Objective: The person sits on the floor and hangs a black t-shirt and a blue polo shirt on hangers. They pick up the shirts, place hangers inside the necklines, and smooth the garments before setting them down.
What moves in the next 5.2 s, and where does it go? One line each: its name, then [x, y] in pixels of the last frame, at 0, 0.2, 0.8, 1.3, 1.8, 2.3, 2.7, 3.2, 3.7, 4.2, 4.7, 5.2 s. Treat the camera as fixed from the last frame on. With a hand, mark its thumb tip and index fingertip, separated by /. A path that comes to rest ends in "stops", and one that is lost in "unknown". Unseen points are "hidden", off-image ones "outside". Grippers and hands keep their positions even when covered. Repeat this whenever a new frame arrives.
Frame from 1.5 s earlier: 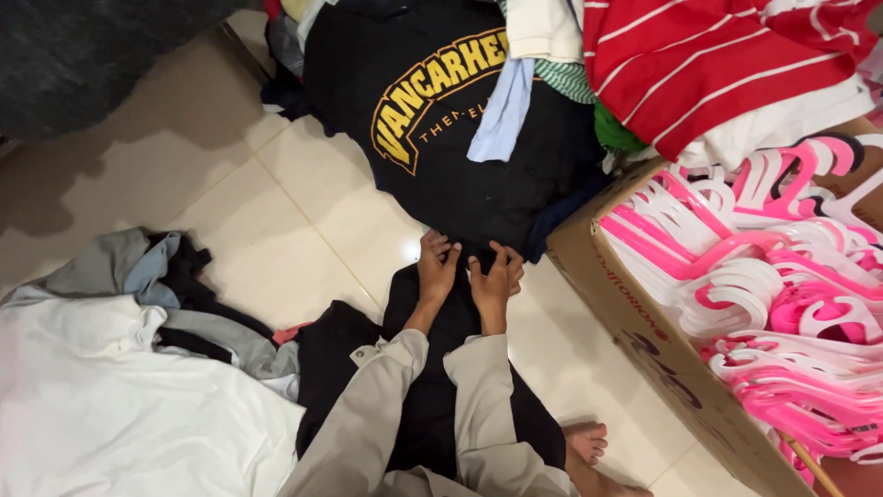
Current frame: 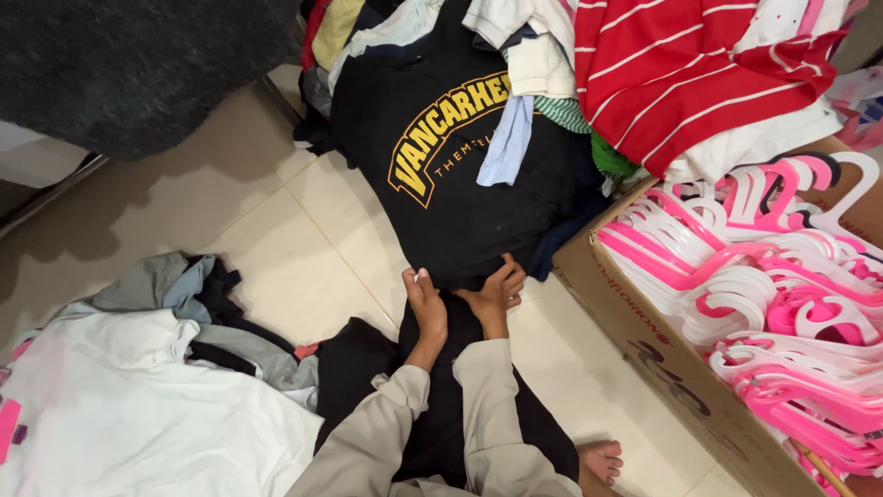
black t-shirt with yellow lettering: [458, 155] [456, 163] [452, 211] [437, 262] [422, 305] [361, 364] [302, 425] [300, 439] [320, 408] [381, 407] [383, 437] [385, 440]
left hand: [419, 272]/[425, 273] [408, 271]/[417, 276] [398, 335]/[402, 327] [339, 371]/[342, 347] [281, 392]/[283, 380] [191, 446]/[198, 430] [146, 484]/[153, 459] [163, 471]/[146, 451] [233, 417]/[197, 402] [340, 492]/[322, 470] [337, 473]/[298, 463] [389, 478]/[383, 478]
right hand: [457, 289]/[503, 254] [479, 278]/[519, 250] [481, 270]/[545, 253] [490, 300]/[527, 275] [487, 297]/[490, 299] [453, 313]/[453, 314] [431, 330]/[420, 333] [425, 342]/[427, 346] [458, 323]/[443, 309] [520, 354]/[517, 343] [524, 370]/[529, 365] [505, 360]/[513, 372]

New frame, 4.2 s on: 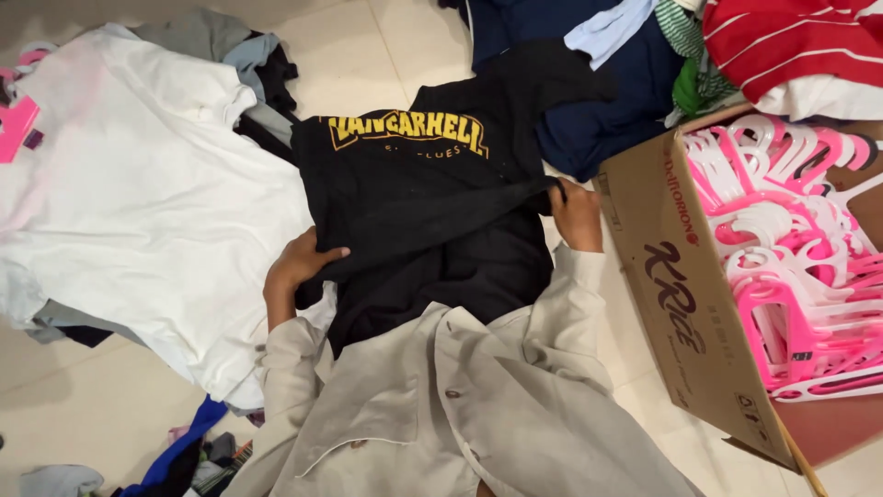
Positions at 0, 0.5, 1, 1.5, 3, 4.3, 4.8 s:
black t-shirt with yellow lettering: [428, 166] [428, 180] [429, 180] [430, 173] [434, 187] [451, 187] [500, 179]
left hand: [350, 251]/[331, 237] [349, 237]/[317, 215] [400, 251]/[395, 249] [415, 260]/[410, 244] [382, 257]/[363, 235] [480, 241]/[476, 213] [695, 300]/[719, 276]
right hand: [551, 188]/[549, 182] [559, 188]/[565, 186] [545, 175]/[550, 187] [501, 234]/[496, 205] [503, 212]/[505, 198] [606, 237]/[615, 223] outside

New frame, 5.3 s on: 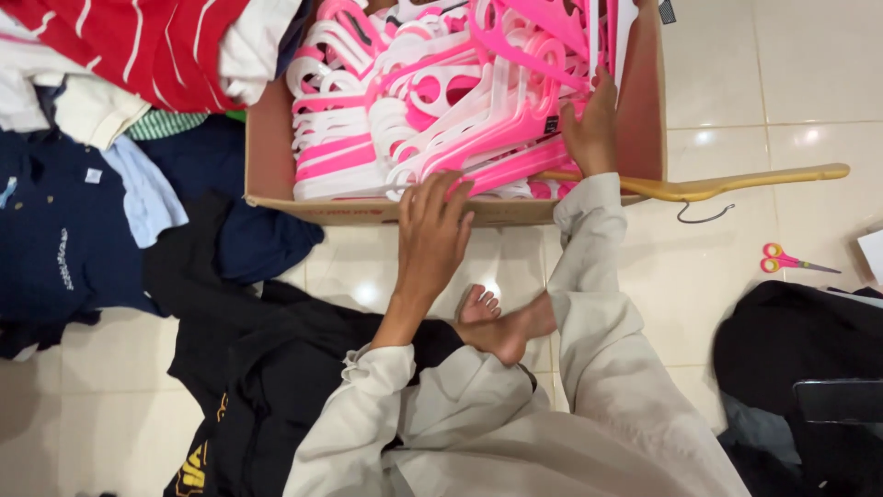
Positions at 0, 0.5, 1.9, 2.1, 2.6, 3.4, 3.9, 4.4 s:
white plastic hanger: [602, 28] [604, 18] outside outside [198, 160] outside outside outside
left hand: [470, 216]/[468, 181] [474, 215]/[478, 188] [470, 227]/[473, 197] [456, 245]/[462, 218] [272, 396]/[247, 380] outside outside outside
right hand: [569, 105]/[596, 66] [558, 103]/[590, 66] [570, 99]/[569, 65] [542, 112]/[538, 82] [402, 237]/[381, 227] [293, 440]/[262, 462] [318, 456]/[298, 482] [315, 464]/[299, 488]

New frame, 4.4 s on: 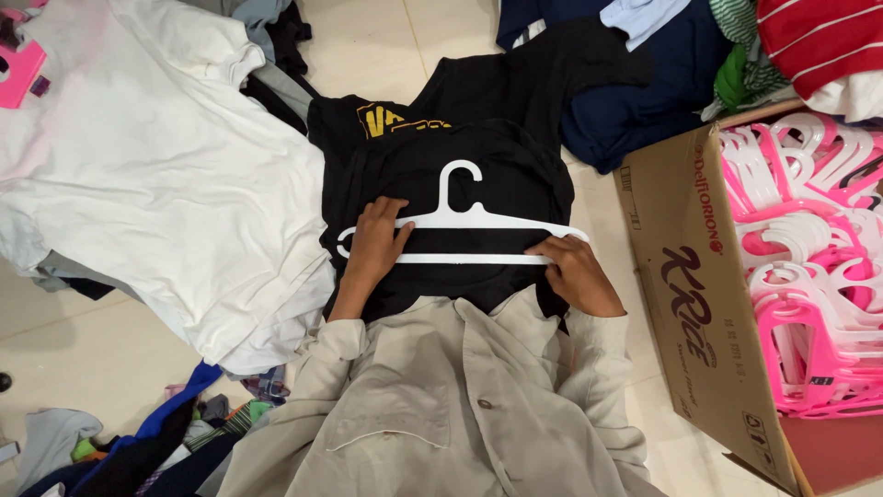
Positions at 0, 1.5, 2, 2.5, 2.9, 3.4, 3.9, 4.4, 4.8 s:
black t-shirt with yellow lettering: [444, 145] [458, 134] [457, 152] [451, 160] [454, 157] [450, 160] [453, 164] [449, 155] [445, 153]
white plastic hanger: [462, 235] [463, 230] [451, 232] [438, 241] [442, 233] [436, 232] [438, 231] [442, 225] [446, 217]
left hand: [410, 223]/[408, 204] [468, 167]/[470, 153] [448, 248]/[456, 233] [474, 260]/[498, 253] [420, 250]/[435, 230] [443, 264]/[441, 230] [424, 255]/[435, 228] [330, 237]/[335, 221] [315, 257]/[323, 244]
right hand: [552, 267]/[530, 257] [524, 224]/[548, 215] [533, 213]/[551, 176] [497, 206]/[513, 174] [513, 212]/[526, 197] [510, 211]/[525, 196] [496, 211]/[511, 186] [509, 205]/[527, 189] [509, 198]/[528, 186]

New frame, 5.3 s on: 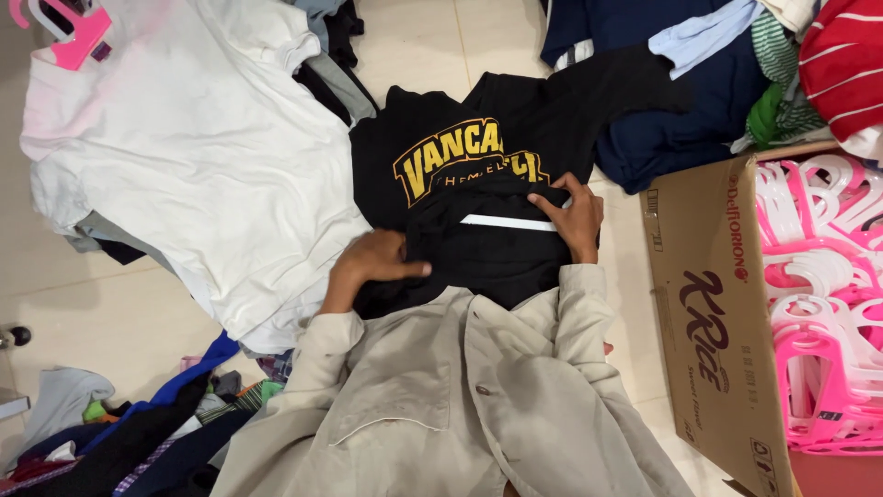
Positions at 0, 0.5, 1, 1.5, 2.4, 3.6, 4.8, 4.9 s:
black t-shirt with yellow lettering: [476, 159] [481, 159] [482, 164] [482, 168] [476, 171] [478, 179] [473, 184] [472, 184]
white plastic hanger: [480, 207] [488, 207] [489, 211] [490, 209] [483, 208] [477, 195] [472, 188] [472, 188]
left hand: [426, 272]/[399, 265] [483, 204]/[493, 175] [505, 219]/[510, 207] [527, 217]/[514, 185] [448, 210]/[454, 207] [418, 254]/[420, 251] [527, 233]/[525, 227] [520, 241]/[519, 229]

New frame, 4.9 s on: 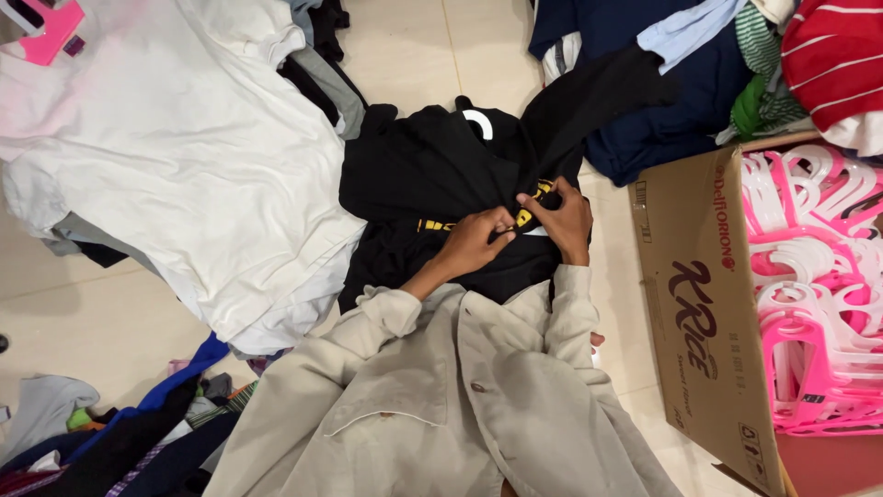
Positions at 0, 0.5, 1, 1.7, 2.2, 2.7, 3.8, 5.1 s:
black t-shirt with yellow lettering: [462, 182] [458, 188] [461, 188] [460, 198] [459, 201] [464, 204] [465, 206] [467, 210]
white plastic hanger: [462, 186] [462, 186] [460, 188] [456, 201] [456, 203] [460, 201] [433, 151] [471, 192]
left hand: [511, 239]/[509, 227] [352, 208]/[330, 194] [393, 254]/[388, 261] [418, 205]/[412, 199] [432, 224]/[423, 232] [427, 207]/[421, 199] [404, 186]/[393, 172] [427, 209]/[431, 194]
right hand: [516, 199]/[549, 200] [517, 199]/[549, 204] [518, 202]/[549, 199] [516, 218]/[531, 187] [516, 213]/[531, 186] [545, 210]/[539, 194] [588, 218]/[549, 210] [578, 177]/[585, 180]

